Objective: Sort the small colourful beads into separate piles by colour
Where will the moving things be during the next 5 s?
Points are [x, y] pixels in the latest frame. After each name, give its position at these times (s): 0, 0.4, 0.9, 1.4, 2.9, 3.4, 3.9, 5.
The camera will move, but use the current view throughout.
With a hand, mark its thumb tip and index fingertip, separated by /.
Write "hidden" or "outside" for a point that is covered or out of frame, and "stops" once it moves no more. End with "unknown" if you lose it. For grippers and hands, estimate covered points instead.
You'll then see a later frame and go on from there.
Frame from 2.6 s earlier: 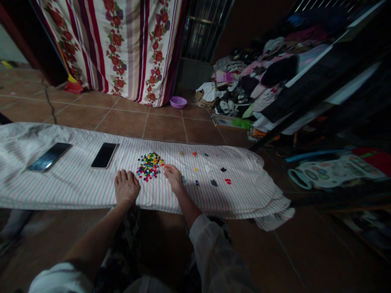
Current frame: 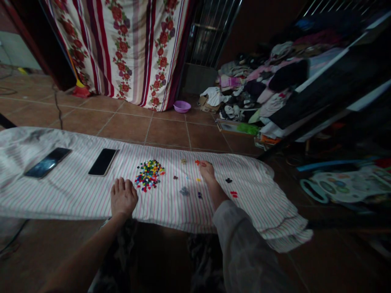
small orange bead: hidden hidden hidden hidden [161, 174] [162, 174] [174, 166] [200, 162]
right hand: [200, 165]/[199, 163] [185, 167]/[182, 165] [164, 176]/[160, 174] [163, 178]/[159, 173] [164, 177]/[163, 174] [165, 177]/[164, 175] [176, 168]/[174, 166] [198, 164]/[198, 162]

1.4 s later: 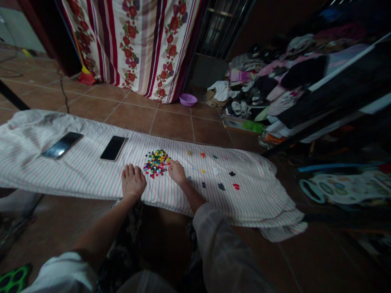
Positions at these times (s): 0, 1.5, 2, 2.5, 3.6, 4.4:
small orange bead: hidden [169, 164] [170, 163] [182, 157] [206, 155] [205, 155]
right hand: [170, 167]/[167, 163] [171, 167]/[170, 163] [172, 167]/[171, 165] [183, 159]/[181, 157] [204, 157]/[204, 155] [204, 157]/[203, 156]

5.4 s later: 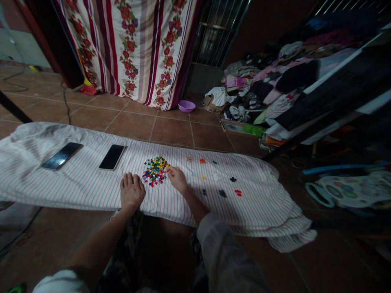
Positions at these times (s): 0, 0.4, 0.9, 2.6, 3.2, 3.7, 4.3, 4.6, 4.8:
small orange bead: hidden [166, 169] [168, 167] [204, 161] [203, 161] hidden hidden hidden hidden
small red bead: hidden hidden hidden hidden hidden hidden [168, 167] [192, 167] [219, 177]
right hand: [170, 173]/[167, 170] [168, 173]/[165, 172] [169, 172]/[167, 170] [208, 161]/[204, 158] [174, 166]/[170, 165] [170, 172]/[166, 172] [170, 172]/[166, 169] [194, 172]/[190, 168] [221, 179]/[217, 175]

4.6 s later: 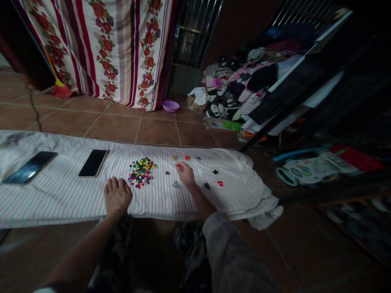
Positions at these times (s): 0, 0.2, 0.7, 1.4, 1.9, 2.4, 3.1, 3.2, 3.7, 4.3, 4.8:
small red bead: [177, 164] [202, 171] [222, 185] [221, 184] [220, 182] hidden hidden hidden hidden hidden hidden
right hand: [179, 169]/[175, 166] [204, 173]/[201, 170] [226, 189]/[222, 185] [220, 187]/[221, 182] [218, 183]/[219, 181] [221, 183]/[220, 180] [165, 176]/[161, 176] [159, 175]/[155, 173] [156, 170]/[152, 167] [155, 170]/[153, 169] [156, 173]/[153, 171]

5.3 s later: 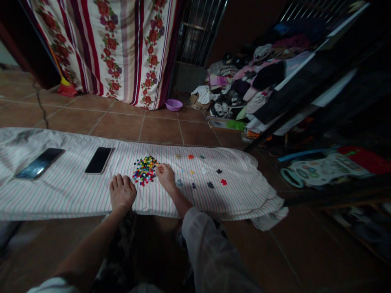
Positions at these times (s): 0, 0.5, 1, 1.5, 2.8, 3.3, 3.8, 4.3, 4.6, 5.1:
small yellow bead: [157, 166] [172, 166] [194, 170] [192, 171] hidden hidden hidden hidden hidden hidden
right hand: [159, 169]/[157, 169] [173, 169]/[171, 166] [198, 171]/[193, 167] [194, 174]/[189, 170] [188, 169]/[184, 165] [164, 168]/[160, 166] [160, 168]/[158, 169] [159, 171]/[158, 170] stops

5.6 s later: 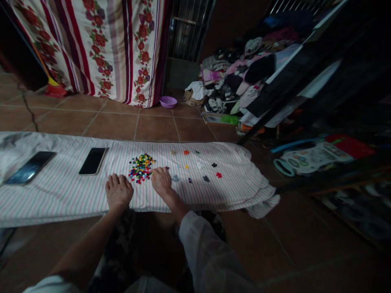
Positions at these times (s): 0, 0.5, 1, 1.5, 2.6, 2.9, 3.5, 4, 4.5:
small yellow bead: hidden [150, 176] [152, 173] [152, 171] [156, 169] [156, 170] [154, 174] [152, 176] [152, 178]
right hand: [154, 175]/[150, 172] [152, 180]/[148, 176] [155, 174]/[151, 171] [152, 170]/[152, 170] [156, 170]/[157, 168] [157, 170]/[158, 169] [155, 176]/[154, 173] [153, 180]/[150, 177] [153, 182]/[150, 179]

